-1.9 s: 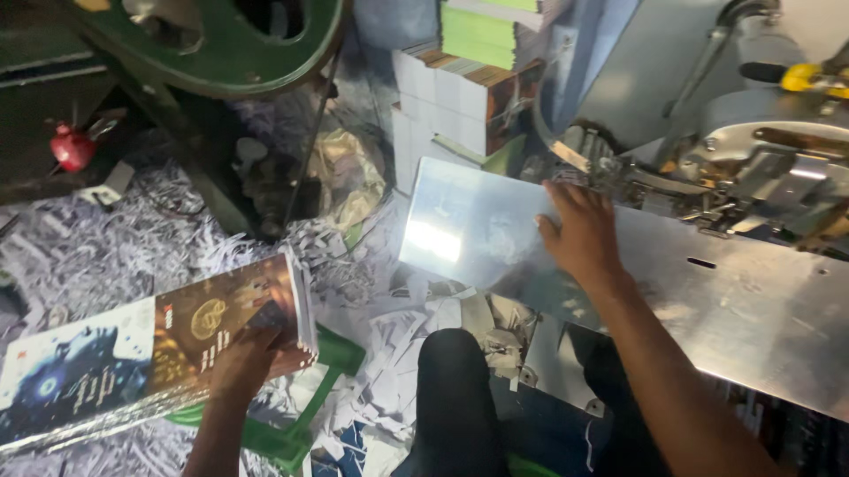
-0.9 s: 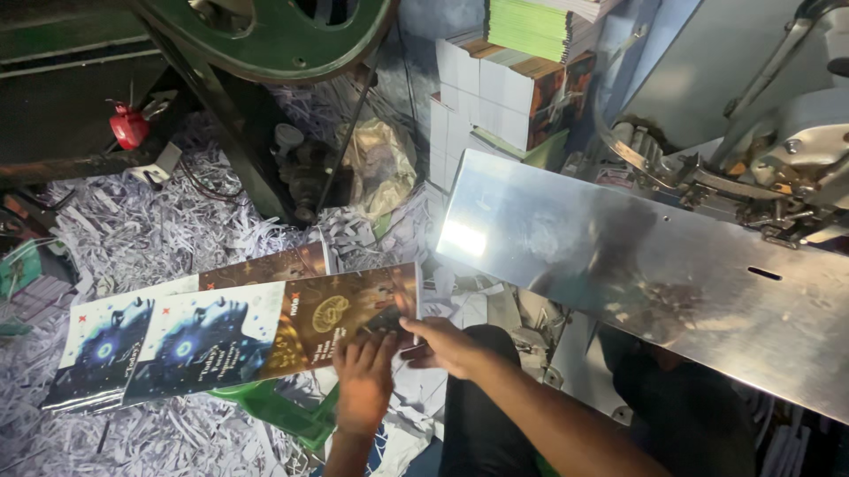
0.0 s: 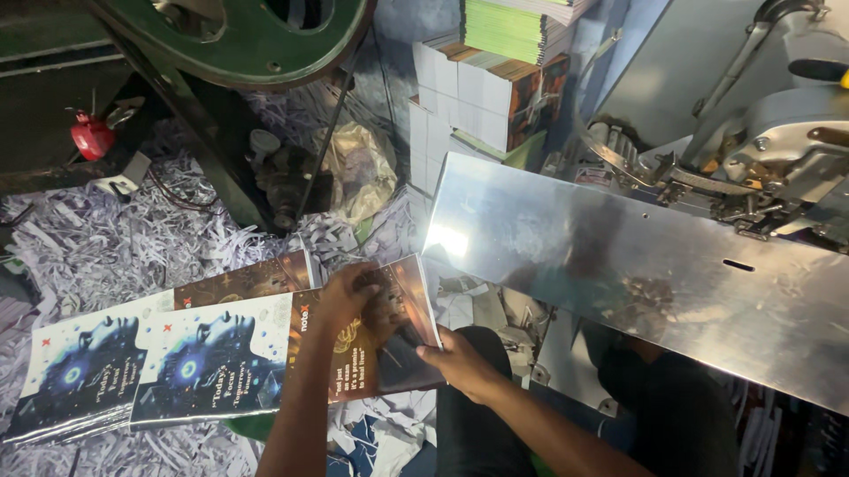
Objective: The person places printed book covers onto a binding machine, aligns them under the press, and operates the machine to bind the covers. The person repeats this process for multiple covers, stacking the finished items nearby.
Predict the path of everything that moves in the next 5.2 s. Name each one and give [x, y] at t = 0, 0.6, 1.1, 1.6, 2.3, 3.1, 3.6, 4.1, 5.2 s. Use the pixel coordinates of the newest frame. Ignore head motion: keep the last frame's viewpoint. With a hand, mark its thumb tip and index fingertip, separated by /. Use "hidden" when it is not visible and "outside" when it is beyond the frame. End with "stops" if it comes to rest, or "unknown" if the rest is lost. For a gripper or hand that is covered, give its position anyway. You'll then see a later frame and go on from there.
blue and brown printed booklet: [288, 355] [289, 356] [294, 347] [349, 321] [382, 288] [326, 328] [334, 204] [370, 159] [498, 226]
left hand: [375, 290]/[373, 267] [369, 289]/[366, 276] [358, 282]/[346, 255] [154, 305]/[174, 307] [163, 318]/[159, 298] [85, 294]/[80, 278] [23, 126]/[25, 112] [194, 40]/[192, 22] [360, 137]/[366, 126]
right hand: [421, 352]/[414, 328] [423, 351]/[439, 308] [446, 359]/[443, 369] [532, 354]/[522, 368] [576, 316]/[568, 322] [592, 350]/[588, 350] [562, 291]/[554, 292] [574, 222]/[561, 223] [691, 238]/[694, 264]

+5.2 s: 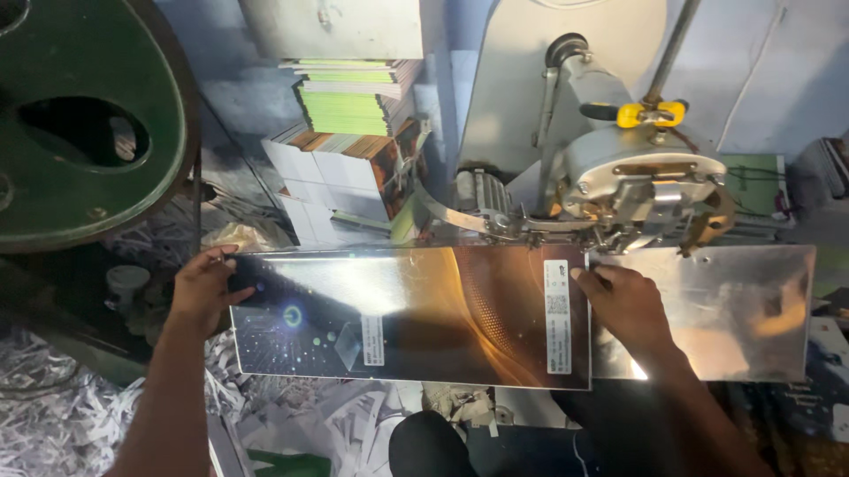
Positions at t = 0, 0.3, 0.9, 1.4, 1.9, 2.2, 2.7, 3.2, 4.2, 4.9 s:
blue and brown printed booklet: [405, 315] [423, 315] [453, 311] [457, 313] [454, 315] [476, 316] [518, 315] [535, 313] [591, 315] [648, 313]
left hand: [232, 266]/[235, 252] [264, 267]/[264, 250] [286, 262]/[288, 247] [284, 265]/[288, 247] [284, 266]/[277, 257] [302, 263]/[295, 260] [344, 264]/[325, 250] [361, 264]/[347, 248] [405, 267]/[397, 255] [446, 280]/[456, 260]
right hand: [575, 274]/[588, 292] [612, 273]/[620, 282] [649, 283]/[649, 240] [653, 287]/[653, 242] [651, 288]/[650, 243] [669, 289]/[675, 246] [712, 285]/[718, 240] [689, 270]/[705, 243] [670, 279]/[672, 238] [665, 282]/[671, 240]

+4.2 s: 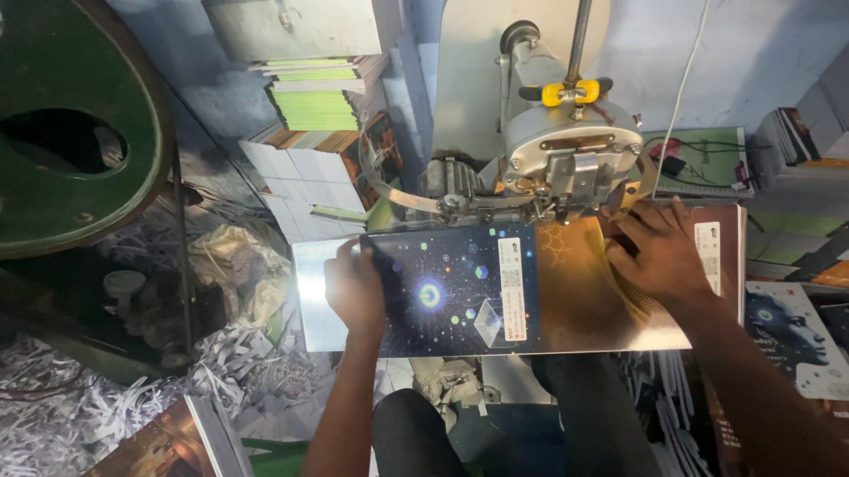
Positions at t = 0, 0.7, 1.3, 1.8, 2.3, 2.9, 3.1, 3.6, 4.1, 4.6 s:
blue and brown printed booklet: [537, 288] [588, 283] [603, 281] [647, 277] [654, 278] [715, 272] [723, 273] [730, 269] [741, 273] [734, 275]
left hand: [363, 253]/[356, 242] [402, 263]/[410, 244] [417, 263]/[423, 240] [459, 267]/[463, 238] [465, 265]/[471, 238] [514, 277]/[520, 243] [519, 281]/[525, 249] [525, 281]/[530, 249] [526, 283]/[532, 249] [527, 290]/[531, 252]
right hand: [610, 250]/[611, 210] [606, 253]/[610, 212] [598, 250]/[613, 207] [589, 250]/[597, 206] [596, 249]/[605, 206] [590, 253]/[598, 205] [599, 254]/[608, 208] [605, 254]/[616, 212] [618, 252]/[621, 209] [725, 251]/[694, 196]

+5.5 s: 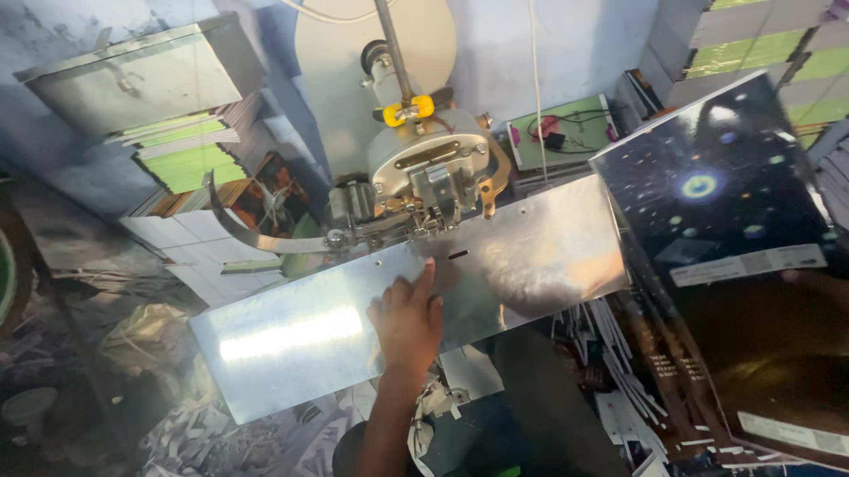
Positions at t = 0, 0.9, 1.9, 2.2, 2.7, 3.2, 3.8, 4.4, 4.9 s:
blue and brown printed booklet: [749, 285] [693, 324] [693, 324] [693, 324] [693, 324] [693, 324] hidden hidden hidden
left hand: [439, 302]/[430, 263] [438, 304]/[429, 265] [374, 314]/[360, 289] [354, 322]/[324, 296] [340, 335]/[324, 305] [310, 382]/[299, 364] outside outside outside
right hand: [765, 285]/[760, 272] [644, 326]/[646, 310] [528, 278]/[520, 245] [423, 305]/[403, 284] [342, 327]/[306, 286] [314, 301]/[294, 267] [306, 309]/[288, 275] stops

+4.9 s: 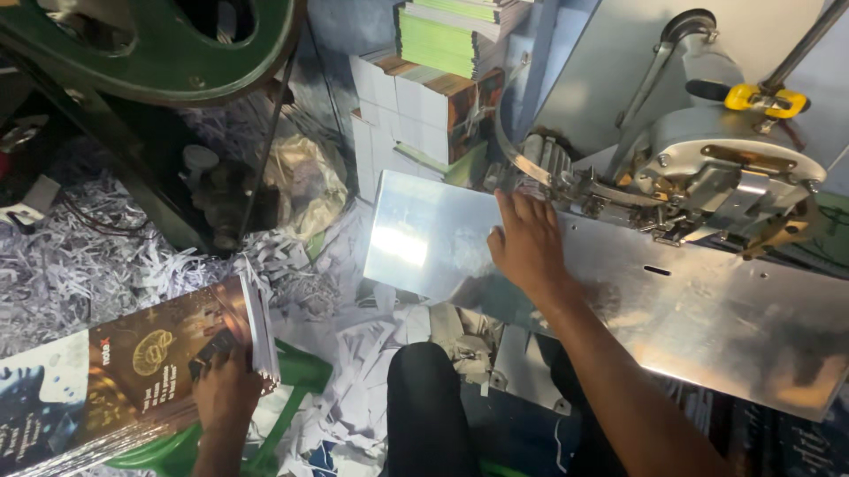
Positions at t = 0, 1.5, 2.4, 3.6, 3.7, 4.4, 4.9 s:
blue and brown printed booklet: [88, 384] [141, 387] [179, 384] [193, 384] [193, 382] [202, 380] [272, 349]
left hand: [250, 374]/[242, 353] [307, 400]/[302, 360] [361, 396]/[336, 374] [321, 332]/[306, 293] [315, 325]/[306, 308] [272, 308]/[250, 278] [75, 360]/[123, 360]
right hand: [495, 234]/[500, 195] [359, 352]/[367, 330] [357, 360]/[356, 342] [371, 368]/[368, 349] [372, 367]/[372, 343] [387, 378]/[388, 389] [470, 359]/[463, 374]

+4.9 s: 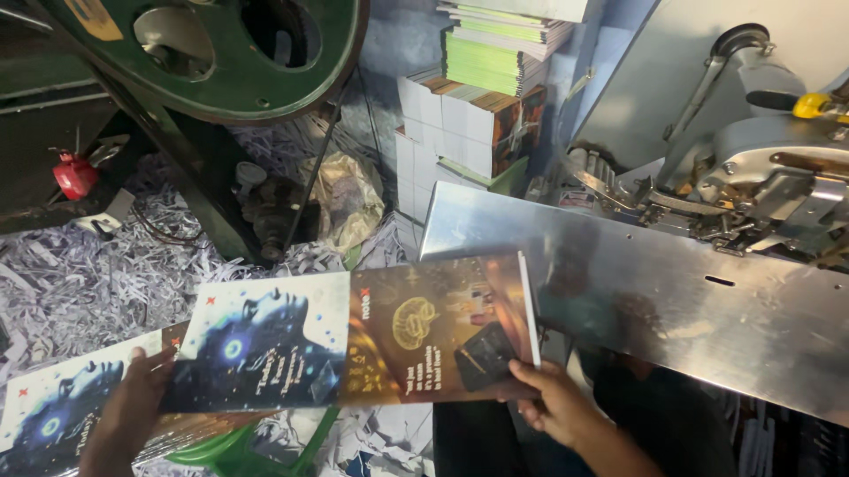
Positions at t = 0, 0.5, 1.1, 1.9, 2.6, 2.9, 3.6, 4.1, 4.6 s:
blue and brown printed booklet: [346, 339] [375, 315] [334, 309] [341, 231] [355, 186] [388, 218] [453, 241] [491, 247] [521, 254]
left hand: [143, 350]/[181, 353] [151, 339]/[148, 323] [92, 281]/[88, 265] [59, 190]/[49, 175] [162, 76]/[173, 76] [249, 135]/[253, 123] [328, 163]/[332, 150] [365, 168]/[369, 154] [392, 174]/[395, 159]
right hand: [519, 364]/[510, 379] [562, 310]/[544, 328] [578, 313]/[582, 330] [558, 297]/[539, 294] [550, 229]/[539, 229] [560, 226]/[554, 243] [626, 241]/[632, 266] [680, 248]/[681, 277] [723, 262]/[730, 288]

